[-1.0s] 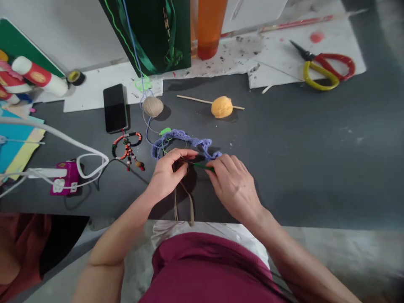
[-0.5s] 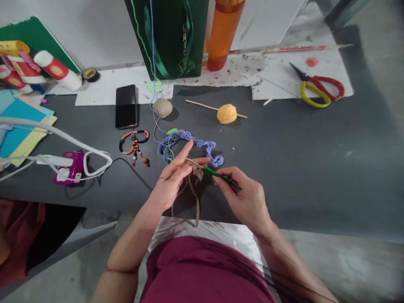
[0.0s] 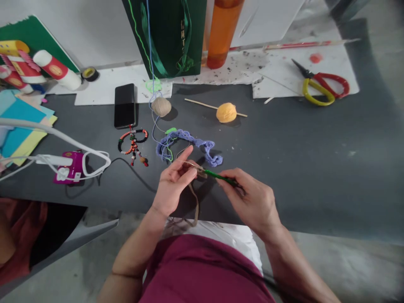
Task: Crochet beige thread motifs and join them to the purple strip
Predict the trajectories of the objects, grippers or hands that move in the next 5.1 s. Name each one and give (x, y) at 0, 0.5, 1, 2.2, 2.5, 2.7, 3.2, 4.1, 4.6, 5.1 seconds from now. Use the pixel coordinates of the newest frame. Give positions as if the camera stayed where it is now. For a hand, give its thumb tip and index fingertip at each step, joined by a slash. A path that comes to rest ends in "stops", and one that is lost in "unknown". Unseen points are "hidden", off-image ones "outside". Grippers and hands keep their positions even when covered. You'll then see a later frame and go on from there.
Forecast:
green-handled crochet hook: (221, 178) (225, 181) (242, 184) (252, 185) (255, 188) (247, 210) (247, 200) (238, 195) (243, 197) (242, 192)
beige crochet motif with thread: (199, 173) (204, 183) (208, 183) (211, 188) stops
left hand: (199, 170)/(193, 149) (203, 172)/(196, 154) (209, 184)/(198, 156) (210, 182)/(206, 162) (209, 182)/(204, 161) (212, 185)/(208, 164) (210, 187)/(210, 166) (210, 187)/(204, 156) (194, 173)/(183, 147) (204, 177)/(182, 145)
right hand: (220, 178)/(216, 181) (226, 185)/(224, 180) (221, 180)/(212, 177) (235, 182)/(220, 180) (234, 185)/(222, 182) (225, 195)/(213, 190) (225, 192)/(214, 186) (212, 185)/(214, 184) (210, 191)/(219, 187) (213, 183)/(220, 181)

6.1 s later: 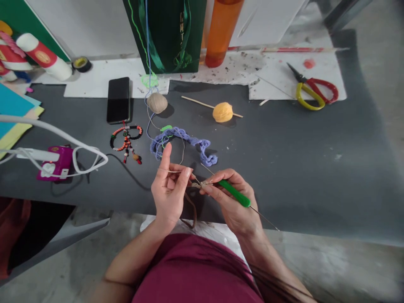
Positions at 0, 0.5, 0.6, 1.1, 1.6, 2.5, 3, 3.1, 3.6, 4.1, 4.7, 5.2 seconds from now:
green-handled crochet hook: (234, 193) (238, 193) (238, 193) (254, 192) (254, 201) (253, 206) (245, 204) (244, 205) (241, 203) (235, 206) (250, 225) (257, 222)
beige crochet motif with thread: (200, 185) (202, 185) (202, 185) (214, 181) (211, 190) (212, 196) (206, 194) (206, 196) (203, 195) (202, 194) (197, 200) (195, 204)
left hand: (190, 166)/(168, 141) (184, 162)/(169, 140) (182, 161)/(169, 141) (148, 202)/(165, 188) (84, 205)/(109, 178) (155, 186)/(185, 159) (170, 261)/(186, 270) (162, 252)/(179, 273) (122, 192)/(165, 222) (202, 201)/(200, 170) (197, 190)/(199, 175) (195, 190)/(202, 177)
right hand: (203, 185)/(212, 183) (204, 184)/(213, 183) (204, 184)/(214, 183) (217, 180)/(228, 180) (217, 190)/(227, 188) (216, 194)/(227, 192) (208, 195)/(220, 192) (208, 194)/(220, 192) (208, 192)/(219, 191) (201, 192)/(212, 191) (229, 197)/(216, 187) (222, 206)/(224, 209)

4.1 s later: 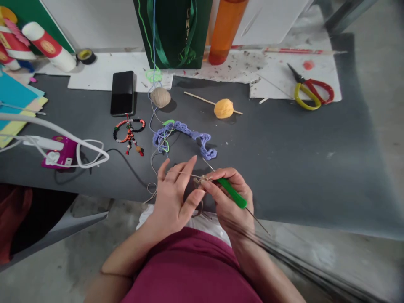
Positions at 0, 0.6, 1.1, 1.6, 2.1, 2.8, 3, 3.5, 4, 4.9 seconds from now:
green-handled crochet hook: (232, 193) (246, 209) (252, 205) (248, 206) (245, 208) (245, 207) (244, 207) (242, 203) (240, 203) (243, 210)
beige crochet motif with thread: (202, 183) (198, 188) (195, 191) (194, 192) stops
left hand: (202, 189)/(201, 162) (198, 178)/(200, 165) (196, 178)/(203, 167) (196, 178)/(205, 168) (197, 177)/(206, 170) (199, 178)/(207, 172) (199, 178)/(208, 172) (197, 178)/(208, 175) (193, 174)/(203, 162) (196, 177)/(205, 164)
right hand: (201, 181)/(212, 180) (227, 185)/(215, 176) (220, 193)/(222, 195) (217, 194)/(219, 195) (215, 197)/(217, 199) (215, 196)/(218, 197) (215, 195)/(216, 197) (212, 194)/(213, 197) (211, 192)/(212, 195) (219, 200)/(216, 202)

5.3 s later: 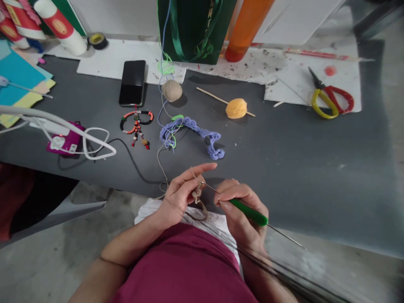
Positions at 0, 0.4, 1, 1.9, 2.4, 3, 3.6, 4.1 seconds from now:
green-handled crochet hook: (248, 211) (247, 215) (244, 215) (244, 189) (245, 190) (260, 198) (247, 191) (250, 200)
beige crochet motif with thread: (198, 192) (196, 193) (200, 206) (205, 191) (208, 193) (208, 195) (209, 200) (207, 200)
left hand: (205, 176)/(216, 166) (202, 179)/(215, 171) (210, 189)/(225, 184) (222, 202)/(212, 153) (215, 185)/(212, 158) (215, 185)/(210, 160) (219, 190)/(216, 166) (217, 188)/(212, 163)
right hand: (222, 199)/(220, 203) (218, 202)/(217, 206) (217, 206)/(212, 210) (219, 187)/(221, 186) (220, 184)/(221, 184) (230, 188)/(230, 186) (222, 186)/(221, 185) (221, 191)/(222, 187)

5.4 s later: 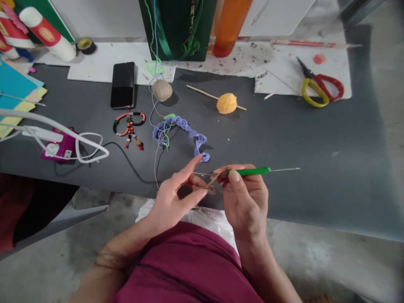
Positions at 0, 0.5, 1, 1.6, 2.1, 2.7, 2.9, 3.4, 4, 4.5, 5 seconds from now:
green-handled crochet hook: (250, 172) (242, 168) (235, 184) (241, 173) (249, 174) (246, 192) (235, 194) (238, 212) (241, 175) (231, 204) (253, 182)
beige crochet motif with thread: (211, 187) (214, 184) (212, 183) (217, 189) (209, 191) (207, 187) (205, 186) (207, 189) (208, 193) (206, 186) (206, 194)
left hand: (210, 191)/(204, 157) (209, 186)/(195, 147) (212, 187)/(195, 148) (208, 186)/(201, 151) (206, 183)/(201, 157) (206, 181)/(198, 154) (205, 181)/(195, 150) (208, 189)/(206, 159) (207, 189)/(206, 159) (208, 183)/(201, 156) (205, 185)/(203, 161)
right hand: (229, 171)/(228, 171) (223, 170)/(221, 170) (214, 175)/(218, 173) (224, 173)/(224, 172) (226, 179)/(226, 179) (217, 188)/(212, 188) (212, 186)/(204, 188) (213, 193)/(210, 192) (223, 178)/(220, 176) (208, 185)/(206, 184) (231, 181)/(228, 180)

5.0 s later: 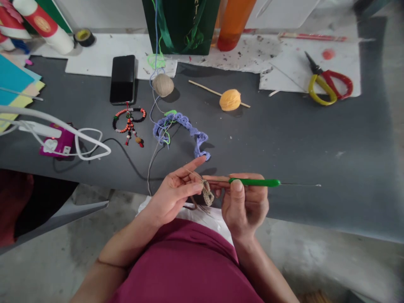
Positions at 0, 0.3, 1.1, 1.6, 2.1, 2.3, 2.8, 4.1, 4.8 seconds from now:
green-handled crochet hook: (255, 182) (241, 177) (243, 188) (237, 175) (234, 173) (234, 173) (232, 180) (229, 179) (212, 169)
beige crochet motif with thread: (207, 194) (206, 200) (199, 198) (198, 206) (210, 187) (206, 187) (205, 185) (209, 187) (199, 186)
left hand: (206, 184)/(204, 159) (210, 190)/(211, 165) (208, 185)/(206, 159) (212, 196)/(215, 172) (205, 181)/(192, 147) (202, 184)/(172, 138) (208, 175)/(178, 135) (205, 180)/(189, 143) (189, 173)/(169, 139)
right hand: (232, 181)/(230, 179) (225, 178)/(219, 179) (220, 184)/(216, 181) (226, 178)/(219, 180) (221, 173)/(219, 172) (222, 174)/(218, 173) (211, 177)/(210, 176) (212, 177)/(211, 177) (204, 182)/(203, 166)

